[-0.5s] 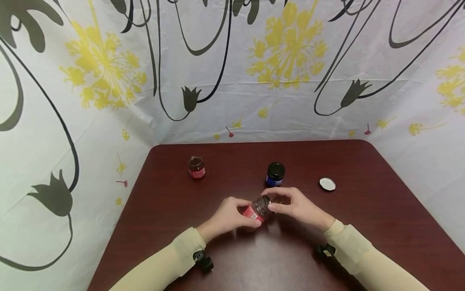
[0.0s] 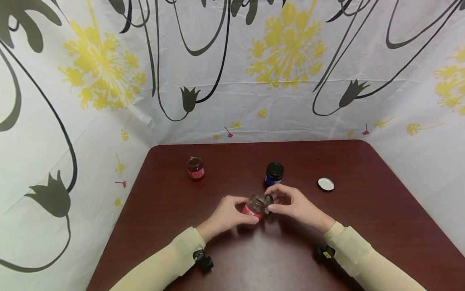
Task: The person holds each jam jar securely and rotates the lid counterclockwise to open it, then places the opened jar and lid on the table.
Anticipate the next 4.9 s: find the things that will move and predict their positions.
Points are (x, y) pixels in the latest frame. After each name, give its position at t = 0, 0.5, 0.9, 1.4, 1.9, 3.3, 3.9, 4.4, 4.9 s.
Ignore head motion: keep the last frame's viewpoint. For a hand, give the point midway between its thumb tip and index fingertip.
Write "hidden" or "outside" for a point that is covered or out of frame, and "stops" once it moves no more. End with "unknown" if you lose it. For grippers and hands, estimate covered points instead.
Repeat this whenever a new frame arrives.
small glass jam jar with red label: (254, 208) (250, 203) (247, 200) (240, 194) (232, 185) (225, 176) (223, 172) stops
black jar lid with jam-stained white inside: (268, 204) (268, 205) (271, 209) (275, 214) (280, 219) (294, 219) (299, 219) (302, 217) (306, 214)
left hand: (260, 212) (257, 207) (253, 204) (246, 196) (240, 187) (232, 177) (231, 174) stops
right hand: (272, 201) (275, 205) (279, 208) (284, 216) (289, 221) (302, 220) (304, 220) (306, 217) (311, 213)

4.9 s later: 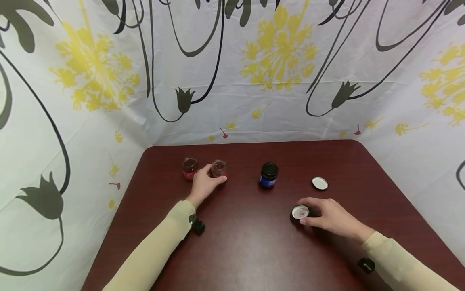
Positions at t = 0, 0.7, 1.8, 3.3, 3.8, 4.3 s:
black jar lid with jam-stained white inside: (300, 213) (304, 202) (304, 191) stops
right hand: (305, 212) (309, 201) (307, 189) stops

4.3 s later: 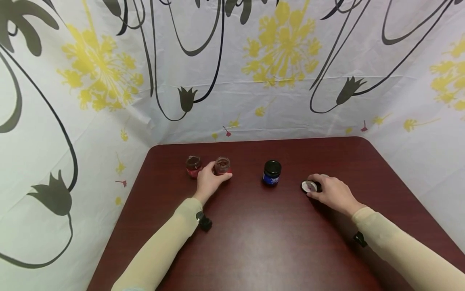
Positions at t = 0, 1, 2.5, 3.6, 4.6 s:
left hand: (230, 169) (226, 170) (226, 177) (241, 177) (259, 175)
right hand: (312, 187) (311, 184) (305, 178) (296, 174) (293, 171)

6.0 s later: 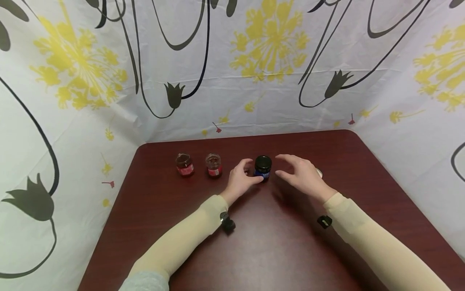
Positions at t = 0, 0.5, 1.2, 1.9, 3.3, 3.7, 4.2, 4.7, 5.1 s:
dark jam jar with blue label: (262, 170) (262, 170) (262, 169) (261, 169) (260, 167) (259, 167) (258, 167) (254, 169) (252, 170)
right hand: (280, 165) (279, 165) (278, 165) (277, 166) (277, 163) (276, 162) (275, 162) (272, 163) (270, 164)

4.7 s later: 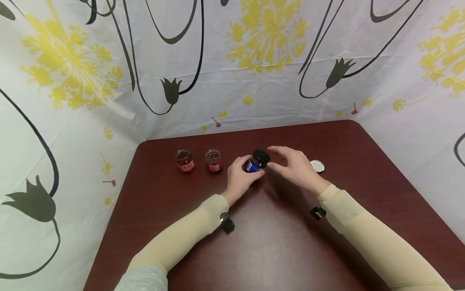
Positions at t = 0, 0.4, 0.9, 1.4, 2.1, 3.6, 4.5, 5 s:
dark jam jar with blue label: (255, 164) (253, 165) (249, 167) (247, 170) (247, 171) (247, 173) (250, 178) (250, 179)
black screw-on jar lid: (261, 156) (258, 158) (257, 160) (256, 163) (256, 165) (256, 167) (258, 172) (259, 173)
left hand: (262, 164) (259, 165) (257, 167) (256, 170) (254, 173) (256, 174) (259, 180) (259, 181)
right hand: (273, 157) (271, 158) (267, 160) (264, 162) (261, 163) (257, 167) (261, 172) (261, 173)

